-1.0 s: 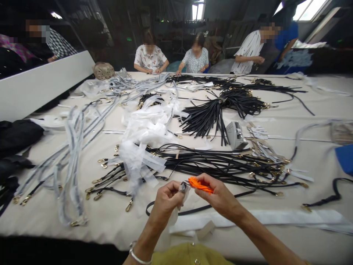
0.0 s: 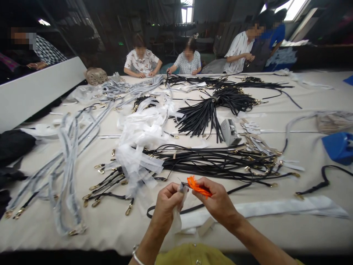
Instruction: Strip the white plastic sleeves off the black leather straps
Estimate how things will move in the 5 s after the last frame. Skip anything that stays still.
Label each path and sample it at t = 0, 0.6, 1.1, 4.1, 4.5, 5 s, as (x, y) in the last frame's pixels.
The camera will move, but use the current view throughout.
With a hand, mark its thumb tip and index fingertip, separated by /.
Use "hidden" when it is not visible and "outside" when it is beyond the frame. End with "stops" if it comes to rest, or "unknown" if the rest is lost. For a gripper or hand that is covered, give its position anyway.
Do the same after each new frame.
orange thread snips: (197, 187) (199, 189) (199, 190) (228, 124) stops
black leather strap with gold clasps: (193, 209) (194, 210) (194, 209) (218, 194) (200, 237) outside
white plastic sleeve: (178, 210) (177, 210) (178, 213) (186, 214) outside outside
left hand: (185, 191)/(183, 193) (185, 192)/(182, 196) (184, 195)/(180, 198) (188, 199)/(184, 208) (155, 255)/(159, 254) outside
right hand: (192, 190)/(195, 190) (194, 195)/(193, 189) (194, 196)/(193, 190) (211, 121)/(208, 121) (166, 230)/(172, 244) outside

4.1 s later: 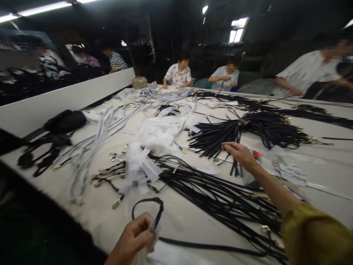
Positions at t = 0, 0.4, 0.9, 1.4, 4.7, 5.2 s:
black leather strap with gold clasps: (193, 244) outside outside outside outside (102, 202)
white plastic sleeve: (146, 247) outside outside (72, 264) hidden hidden
left hand: (154, 230)/(150, 238) outside outside outside unknown
right hand: (223, 147)/(220, 146) (112, 253)/outside outside outside outside/(169, 253) (100, 156)/(154, 149)

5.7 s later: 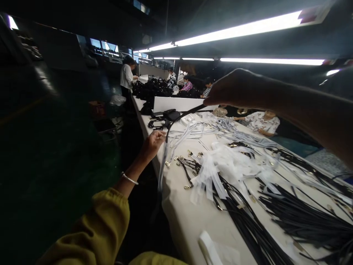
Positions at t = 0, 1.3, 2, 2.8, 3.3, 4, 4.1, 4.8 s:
black leather strap with gold clasps: (172, 124) (204, 201) (190, 129) (185, 134) (185, 134) (185, 134) (185, 134) hidden
white plastic sleeve: (162, 169) (196, 206) (194, 127) (190, 133) (190, 133) (190, 133) (190, 133) hidden
white plastic sleeve: hidden hidden hidden (206, 180) (208, 177) (192, 171) (186, 173) (180, 172)
right hand: (203, 104)/(210, 105) (208, 173)/(204, 171) (223, 106)/(226, 99) unknown

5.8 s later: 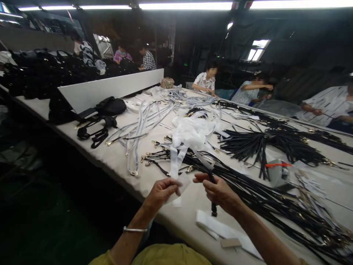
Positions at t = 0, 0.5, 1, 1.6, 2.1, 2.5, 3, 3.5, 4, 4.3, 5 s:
black leather strap with gold clasps: (212, 184) (195, 181) (196, 189) (206, 187) (197, 211) (188, 213) (191, 208) (194, 206) (190, 211) (196, 207) (201, 210)
white plastic sleeve: (179, 184) (173, 200) (182, 202) (167, 203) (160, 218) (162, 219) (173, 215) (178, 208) (171, 227) (145, 217) (191, 208)
left hand: (178, 186)/(181, 185) (181, 199)/(180, 197) (189, 207)/(186, 210) (165, 200)/(170, 208) (154, 204)/(166, 214) (157, 204)/(169, 214) (177, 212)/(179, 212) (180, 204)/(179, 206) (186, 216)/(187, 215) (182, 213)/(183, 204) (197, 218)/(197, 202)
right hand: (202, 181)/(197, 176) (184, 190)/(187, 191) (186, 199)/(190, 197) (203, 187)/(193, 190) (213, 218)/(196, 224) (200, 216)/(187, 223) (199, 211)/(203, 215) (205, 213)/(206, 219) (203, 210)/(202, 216) (211, 220)/(207, 219) (204, 214)/(200, 211)

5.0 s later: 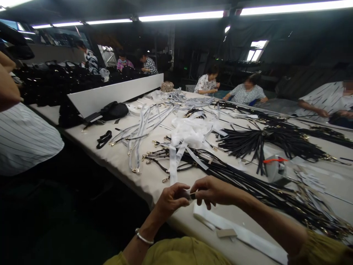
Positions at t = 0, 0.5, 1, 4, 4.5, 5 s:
black leather strap with gold clasps: (193, 196) (193, 193) (196, 201) (181, 170) (145, 152) (148, 130)
white plastic sleeve: (185, 195) (189, 193) (194, 204) (178, 174) (141, 151) (148, 127)
left hand: (189, 203)/(190, 190) (192, 200)/(192, 186) (196, 196)/(193, 202) unknown
right hand: (194, 197)/(191, 197) (189, 192)/(196, 200) (198, 202)/(203, 203) (193, 153)/(198, 163) (191, 147)/(193, 157) (140, 152)/(140, 154)

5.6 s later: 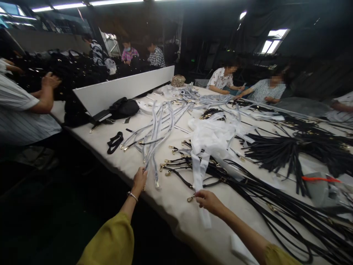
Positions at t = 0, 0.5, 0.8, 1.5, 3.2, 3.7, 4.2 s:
black leather strap with gold clasps: (156, 146) (154, 152) (152, 157) stops
white plastic sleeve: (158, 144) (156, 149) (155, 153) stops
black leather strap with gold clasps: hidden (250, 194) (233, 182) (233, 204) hidden hidden outside
white plastic sleeve: (202, 202) (202, 202) (202, 202) (202, 191) hidden outside outside
left hand: (146, 171)/(147, 169) (147, 179)/(151, 173) (173, 199)/(176, 196) (204, 209)/(204, 209) unknown
right hand: (198, 199)/(195, 198) (250, 197)/(248, 192) (233, 184)/(229, 180) (244, 212)/(240, 210) unknown

